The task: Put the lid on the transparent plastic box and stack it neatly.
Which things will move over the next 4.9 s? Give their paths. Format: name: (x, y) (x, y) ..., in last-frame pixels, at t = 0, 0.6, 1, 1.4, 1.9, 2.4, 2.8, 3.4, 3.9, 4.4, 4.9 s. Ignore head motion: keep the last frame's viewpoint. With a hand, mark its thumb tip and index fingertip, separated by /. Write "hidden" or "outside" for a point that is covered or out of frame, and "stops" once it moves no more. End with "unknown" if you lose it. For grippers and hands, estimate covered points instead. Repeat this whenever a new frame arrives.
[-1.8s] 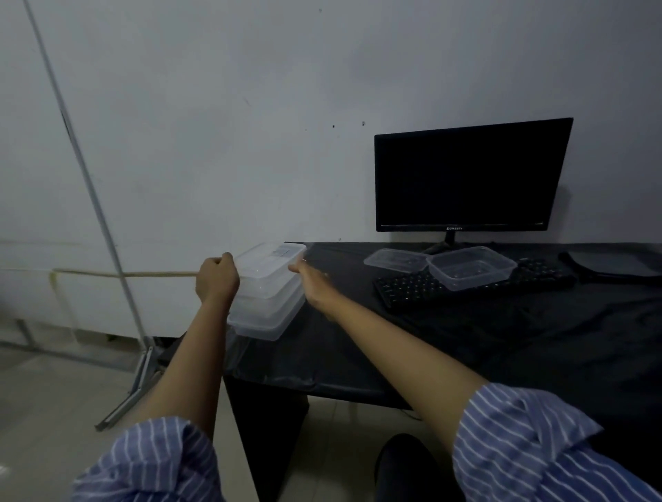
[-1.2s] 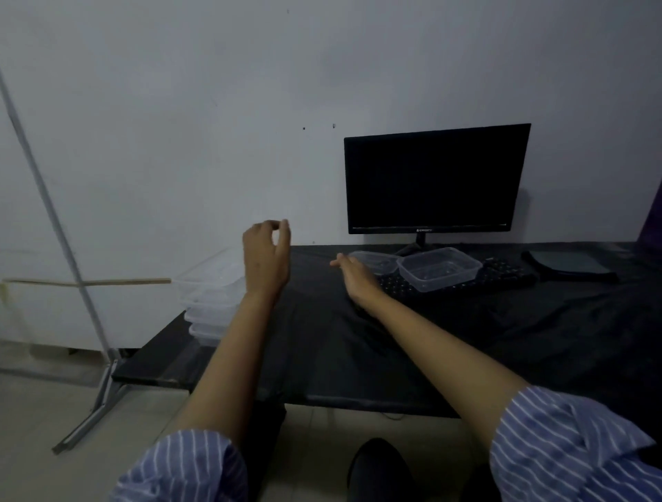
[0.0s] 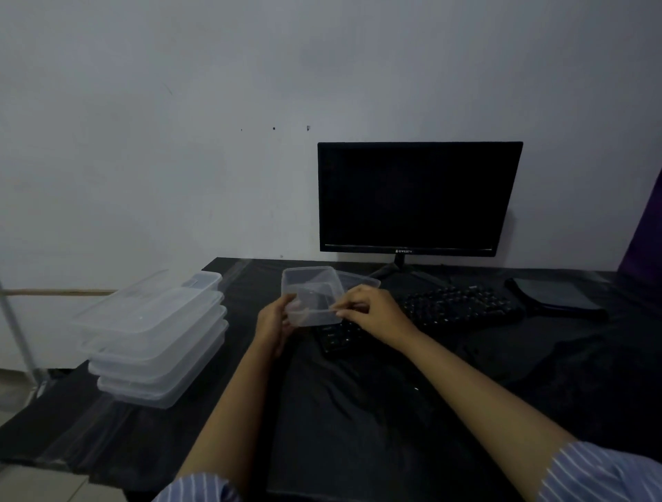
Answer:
transparent plastic box: (312, 296) (289, 294) (291, 294) (287, 297) (280, 302) (290, 295) (293, 293) (290, 289) (294, 282) (314, 314) (329, 332)
transparent plastic lid: (353, 283) (347, 285) (344, 284) (335, 272) (288, 282) (298, 283) (297, 287) (290, 286) (295, 282) (316, 313) (331, 331)
left hand: (295, 296)/(300, 299) (274, 300)/(272, 300) (276, 297)/(277, 299) (271, 297)/(279, 299) (260, 292)/(272, 300) (267, 291)/(285, 291) (266, 289)/(286, 290) (290, 299)/(297, 284) (293, 297)/(298, 278) (267, 248)/(292, 280) (296, 256)/(295, 263)
right hand: (338, 312)/(333, 306) (365, 287)/(386, 289) (350, 292)/(386, 281) (351, 261)/(350, 261) (290, 311)/(286, 288) (303, 292)/(314, 276) (330, 283)/(323, 277) (323, 278)/(316, 272) (328, 272)/(314, 287) (343, 292)/(327, 321) (333, 251)/(324, 289)

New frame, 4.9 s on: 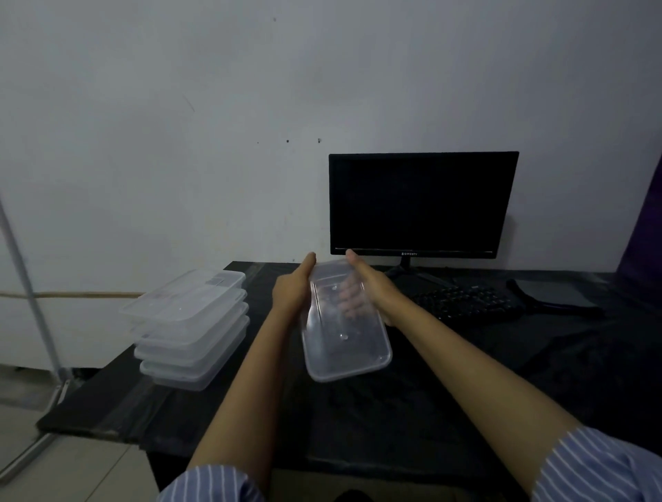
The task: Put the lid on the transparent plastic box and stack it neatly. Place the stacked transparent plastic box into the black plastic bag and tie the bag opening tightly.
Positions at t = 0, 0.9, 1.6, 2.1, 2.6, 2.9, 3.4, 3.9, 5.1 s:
transparent plastic box: (343, 322) (329, 271) (295, 250) (228, 250) (187, 286) (187, 286) (184, 287) (187, 292) (187, 292)
transparent plastic lid: (344, 322) (329, 269) (295, 244) (227, 241) (185, 271) stops
left hand: (312, 256)/(310, 263) (297, 244)/(303, 277) (253, 245)/(249, 248) (176, 237)/(183, 267) (112, 236)/(125, 278) (105, 243)/(127, 282) (91, 242)/(127, 274) (17, 307)/(72, 315) outside
right hand: (345, 252)/(337, 286) (361, 229)/(339, 272) (326, 239)/(320, 275) (259, 244)/(261, 255) (224, 273)/(216, 290) (225, 274)/(215, 292) (234, 270)/(218, 288) (195, 321)/(175, 338) outside

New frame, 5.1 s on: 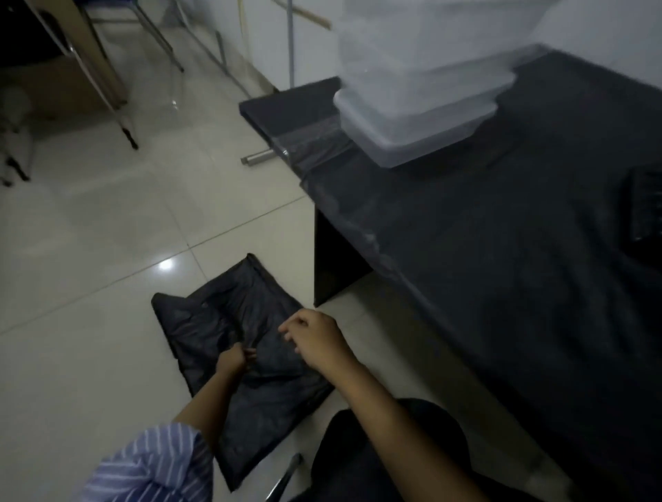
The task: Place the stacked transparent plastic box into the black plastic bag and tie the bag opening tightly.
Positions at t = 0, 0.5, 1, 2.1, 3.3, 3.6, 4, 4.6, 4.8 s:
black plastic bag: (246, 357) (246, 355) (246, 353) (239, 361) (227, 340) (214, 347) (223, 324) (244, 328) (250, 312)
right hand: (289, 322)/(282, 334) (272, 363)/(275, 375) (294, 389)/(296, 400) (289, 335)/(292, 356) (261, 299)/(273, 305) (249, 282)/(255, 298) (306, 287)/(333, 273) (294, 330)/(328, 293) (316, 318)/(325, 318)

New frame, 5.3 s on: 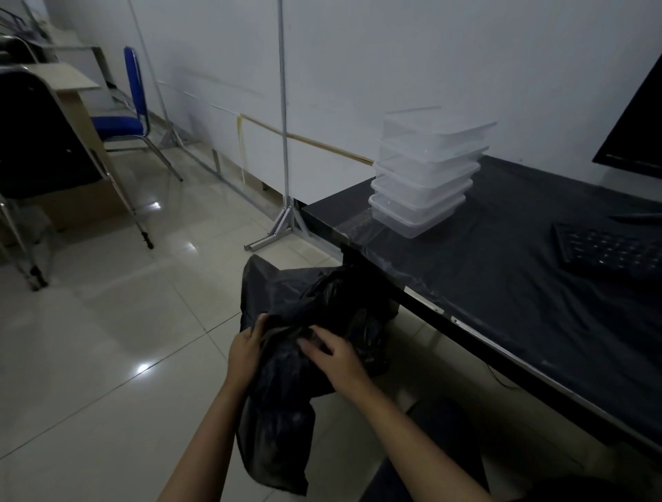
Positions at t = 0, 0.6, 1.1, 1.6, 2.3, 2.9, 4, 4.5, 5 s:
transparent plastic box: (434, 134) (434, 134) (434, 134) (430, 134) (380, 137) (300, 346) hidden hidden hidden
transparent plastic lid: (437, 120) (437, 120) (437, 120) (434, 122) (380, 127) (303, 345) hidden hidden hidden
transparent plastic box with labeled lid: (429, 158) (429, 158) (429, 158) (429, 158) (429, 158) (429, 158) (429, 158) (431, 149) (334, 200)
black plastic bag: (300, 357) (288, 375) (292, 347) (318, 334) (305, 338) (264, 358) (316, 350) (326, 340) (289, 347)
left hand: (265, 314)/(275, 338) (232, 295)/(254, 315) (238, 255)/(261, 270) (253, 236)/(270, 245) (245, 247)/(268, 259) (241, 270)/(261, 276) (273, 247)/(308, 258) (280, 237)/(310, 242) (243, 252)/(276, 260)
right hand: (296, 341)/(292, 344) (296, 373)/(286, 387) (377, 212)/(360, 221) (442, 110)/(474, 146) (416, 169)/(431, 178) (325, 340)/(330, 334) (405, 188)/(410, 190) (443, 153)/(448, 172) (380, 210)/(389, 216)

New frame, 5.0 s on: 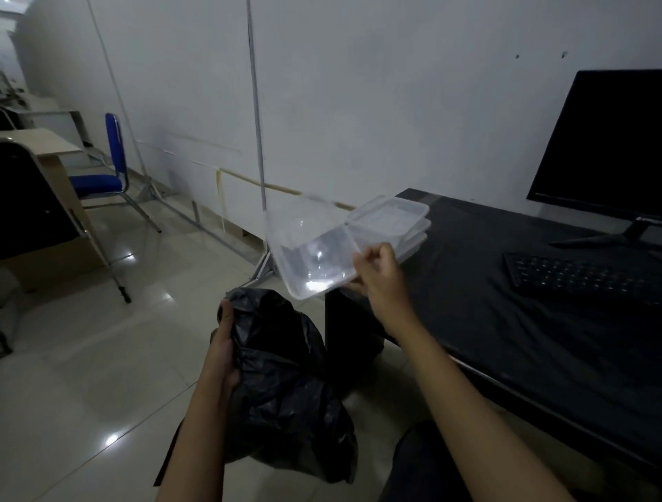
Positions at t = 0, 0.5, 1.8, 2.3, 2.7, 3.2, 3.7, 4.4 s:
transparent plastic box with labeled lid: (312, 249) (290, 375) hidden hidden hidden hidden (282, 420) hidden
black plastic bag: (279, 388) (259, 413) (271, 400) (268, 404) (266, 402) (254, 429) (280, 433) (299, 406)
left hand: (232, 299)/(262, 304) (222, 311)/(258, 316) (247, 312)/(289, 314) (190, 324)/(245, 313) (187, 326)/(263, 316) (159, 346)/(217, 342) (229, 374)/(235, 373) (231, 337)/(264, 338)
right hand: (353, 254)/(360, 259) (319, 359)/(328, 361) (291, 383)/(300, 380) (312, 383)/(301, 401) (346, 397)/(338, 416) (330, 387)/(318, 394) (336, 342)/(323, 346) (347, 378)/(344, 383)

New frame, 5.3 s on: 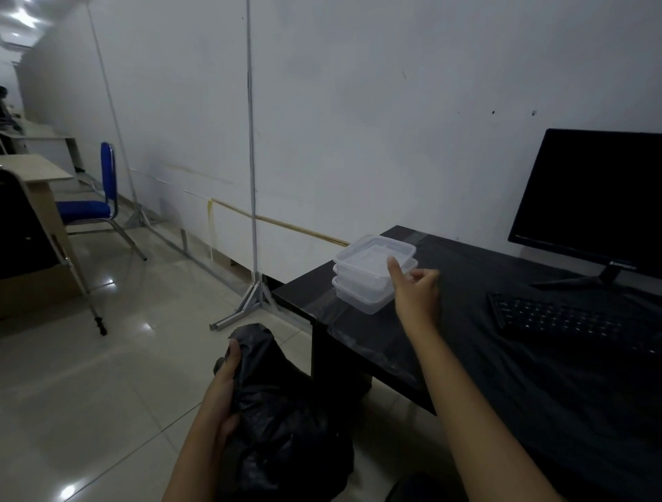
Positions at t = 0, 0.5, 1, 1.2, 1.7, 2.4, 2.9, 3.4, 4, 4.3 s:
transparent plastic box with lid: (374, 260) (361, 247) (282, 366) (273, 414) hidden hidden hidden (297, 463) (335, 481) (341, 491)
black plastic bag: (284, 424) (288, 428) (249, 453) (231, 463) (242, 463) (251, 458) (228, 458) (264, 482) (299, 488) (315, 484)
left hand: (236, 340)/(261, 339) (237, 338)/(264, 338) (209, 339)/(236, 340) (211, 342)/(237, 343) (238, 341)/(265, 337) (185, 339)/(236, 336) (171, 338)/(229, 336) (189, 390)/(208, 394) (246, 403)/(248, 433) (264, 413)/(265, 436)
right hand: (392, 259)/(409, 274) (382, 270)/(389, 277) (306, 399)/(315, 402) (296, 428)/(295, 408) (262, 425)/(270, 421) (317, 433)/(334, 423) outside (320, 391)/(330, 393) (364, 364)/(365, 364) (365, 380)/(380, 366)

